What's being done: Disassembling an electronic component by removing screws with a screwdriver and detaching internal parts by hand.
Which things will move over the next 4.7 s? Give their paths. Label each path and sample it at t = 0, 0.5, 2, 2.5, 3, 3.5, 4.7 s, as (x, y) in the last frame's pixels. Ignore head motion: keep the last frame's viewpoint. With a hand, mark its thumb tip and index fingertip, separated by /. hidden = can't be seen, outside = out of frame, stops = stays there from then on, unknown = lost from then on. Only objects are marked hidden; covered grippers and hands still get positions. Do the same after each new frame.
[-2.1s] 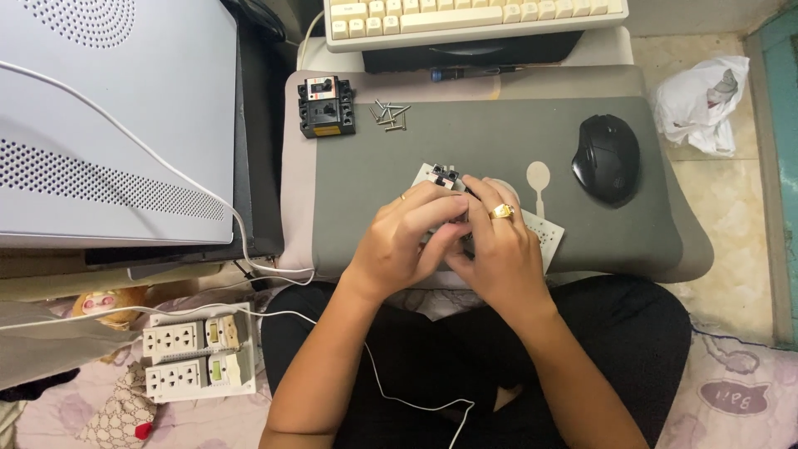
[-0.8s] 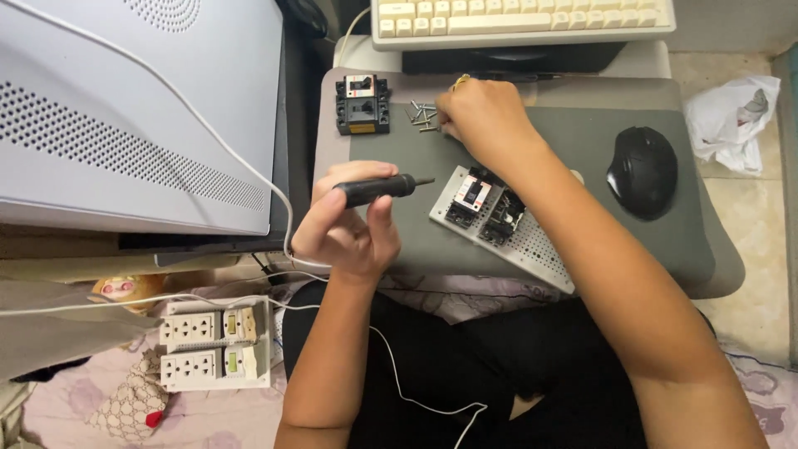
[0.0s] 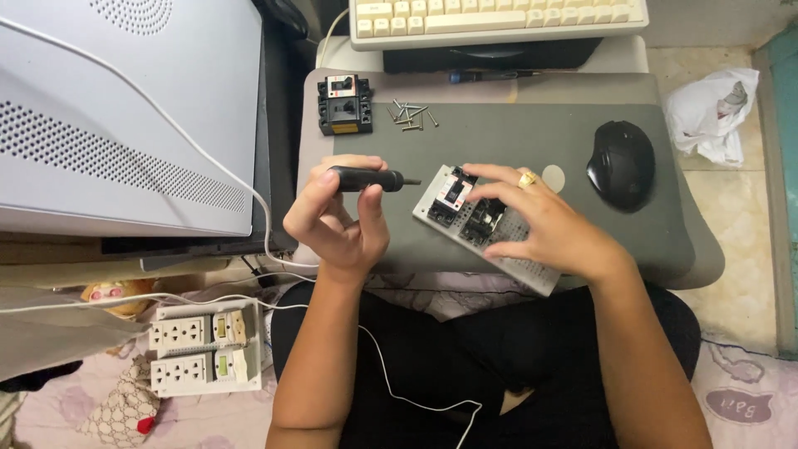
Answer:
black screwdriver: (370, 180) (402, 178) (503, 186) (505, 186) (517, 186) (500, 187) (513, 189)
white perforated mounting plate with breaker: (490, 229) (462, 218) (452, 208) stops
open black circuit breaker: (484, 220) (477, 196) hidden hidden hidden hidden hidden
left hand: (376, 183)/(333, 175) (410, 187)/(374, 173) (501, 202)/(510, 178) (497, 197)/(508, 177) (503, 199)/(516, 181) (510, 202)/(513, 181) (499, 202)/(518, 182)
right hand: (481, 252)/(464, 193) (461, 213)/(498, 196) (472, 209)/(476, 184) stops

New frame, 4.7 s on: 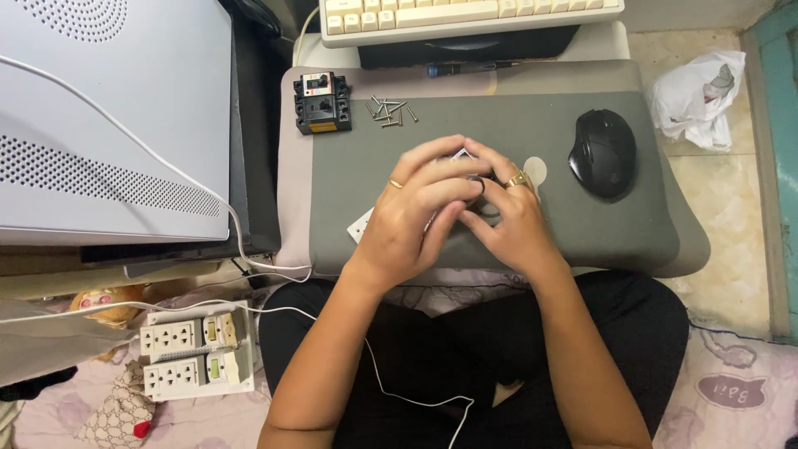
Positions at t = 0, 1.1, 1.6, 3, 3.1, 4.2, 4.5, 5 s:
black screwdriver: (479, 187) (479, 194) hidden hidden (449, 188) (448, 186) (456, 187) (445, 187)
left hand: (466, 201)/(483, 180) (471, 207)/(479, 189) (474, 207)/(475, 193) (462, 202)/(456, 182) (452, 198)/(453, 171) (452, 197)/(449, 173) (451, 195)/(461, 170) (457, 193)/(452, 166)

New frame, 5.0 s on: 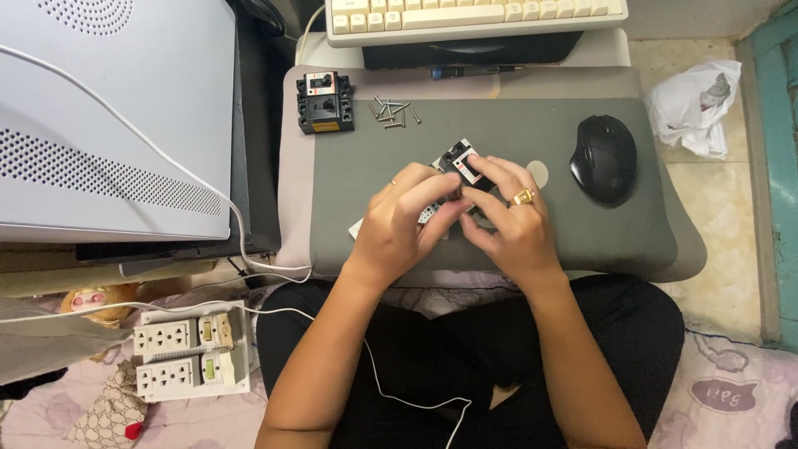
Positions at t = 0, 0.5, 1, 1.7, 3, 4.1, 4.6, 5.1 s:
black screwdriver: (451, 190) (443, 199) (433, 209) (351, 156) (463, 195) (379, 190) (414, 184) (393, 168)
open black circuit breaker: (446, 191) (447, 185) (445, 189) (442, 194) (458, 198) (452, 207) (466, 212) (462, 205)
long silver screw: hidden hidden (462, 210) (397, 118) hidden hidden hidden hidden
left hand: (463, 196)/(460, 168) (467, 204)/(467, 183) (447, 217)/(418, 206) (365, 164)/(313, 152) (471, 201)/(458, 181) (381, 199)/(326, 181) (419, 193)/(377, 169) (384, 171)/(337, 140)
right hand: (462, 205)/(462, 193) (467, 204)/(463, 195) (468, 203)/(462, 202) (406, 125)/(410, 116) (445, 220)/(464, 201) (447, 224)/(460, 214) (448, 218)/(471, 205) (446, 211)/(466, 195)

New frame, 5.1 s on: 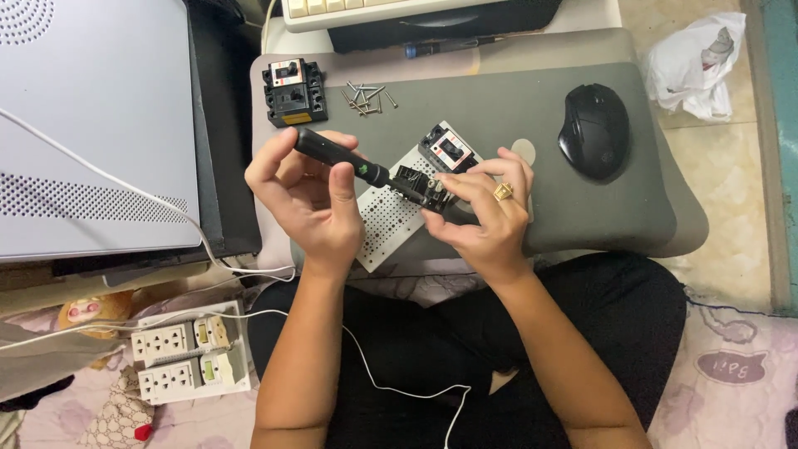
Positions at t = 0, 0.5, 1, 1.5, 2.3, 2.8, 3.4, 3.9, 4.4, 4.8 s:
black screwdriver: (349, 160) (362, 162) (360, 165) (359, 161) (356, 166) (357, 165) (350, 168) (350, 172) (196, 201) (176, 206)
open black circuit breaker: (430, 195) (432, 193) (431, 195) (430, 196) (429, 197) (427, 198) (419, 199) (406, 200) (326, 190) (289, 151)
left hand: (339, 163)/(284, 133) (360, 168)/(308, 137) (348, 162)/(309, 135) (341, 162)/(308, 129) (352, 168)/(307, 142) (342, 166)/(314, 133) (344, 167)/(315, 143) (351, 171)/(333, 144) (173, 231)/(122, 222) (154, 236)/(110, 230)
right hand: (421, 200)/(440, 181) (422, 199)/(444, 180) (420, 202)/(444, 183) (421, 202)/(443, 182) (422, 204)/(444, 182) (424, 202)/(445, 182) (418, 202)/(442, 181) (417, 199)/(428, 176) (359, 190)/(361, 167) (346, 162)/(342, 146)

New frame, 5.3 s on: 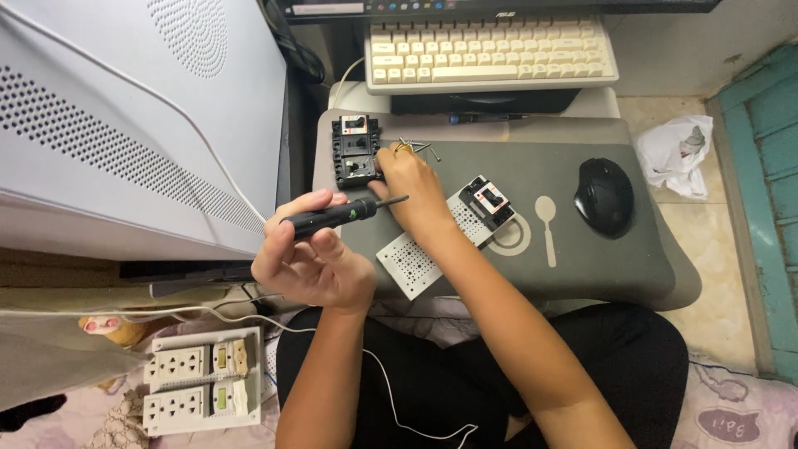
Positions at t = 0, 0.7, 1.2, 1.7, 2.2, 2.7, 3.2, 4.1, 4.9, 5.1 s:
black screwdriver: (338, 215) (423, 211) (459, 222) (478, 223) (487, 225) (488, 222) (474, 214) (487, 214) (466, 228) (480, 221)
white perforated mounting plate with breaker: (445, 237) (459, 262) (499, 292) (503, 297) (493, 292) (515, 266) (513, 266) (514, 265) stops
left hand: (321, 236)/(287, 225) (429, 204)/(412, 186) (464, 221)/(449, 203) (483, 228)/(482, 207) (486, 233)/(495, 216) (478, 226)/(492, 215) (481, 222)/(478, 205) (485, 229)/(487, 219) (478, 235)/(472, 222) (482, 231)/(487, 215)
right hand: (377, 186)/(384, 172) (483, 236)/(492, 203) (488, 254)/(479, 224) (487, 257)/(478, 228) (458, 266)/(477, 210) (456, 254)/(463, 199) (449, 252)/(465, 206) (449, 255)/(467, 208) (578, 201)/(584, 171) (579, 199)/(584, 171)

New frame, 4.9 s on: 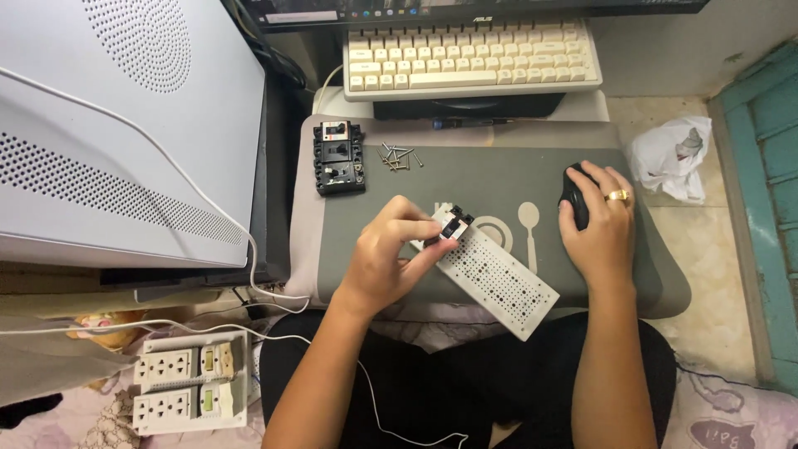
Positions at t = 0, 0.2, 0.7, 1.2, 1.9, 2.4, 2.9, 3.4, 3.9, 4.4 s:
left hand: (449, 238)/(441, 226) (452, 235)/(456, 219) (455, 237)/(439, 226) (456, 238)/(447, 231) (457, 241)/(453, 230) (452, 235)/(454, 221) (452, 232)/(448, 224) (454, 233)/(449, 223) (456, 237)/(446, 227) (452, 235)/(457, 223)
right hand: (564, 203)/(569, 173) (565, 201)/(569, 172) (562, 204)/(565, 174) (561, 206)/(562, 175) (436, 263)/(439, 206) (434, 259)/(444, 218) (431, 259)/(443, 215) (432, 258)/(443, 215) (432, 259)/(441, 215) (525, 206)/(529, 171)

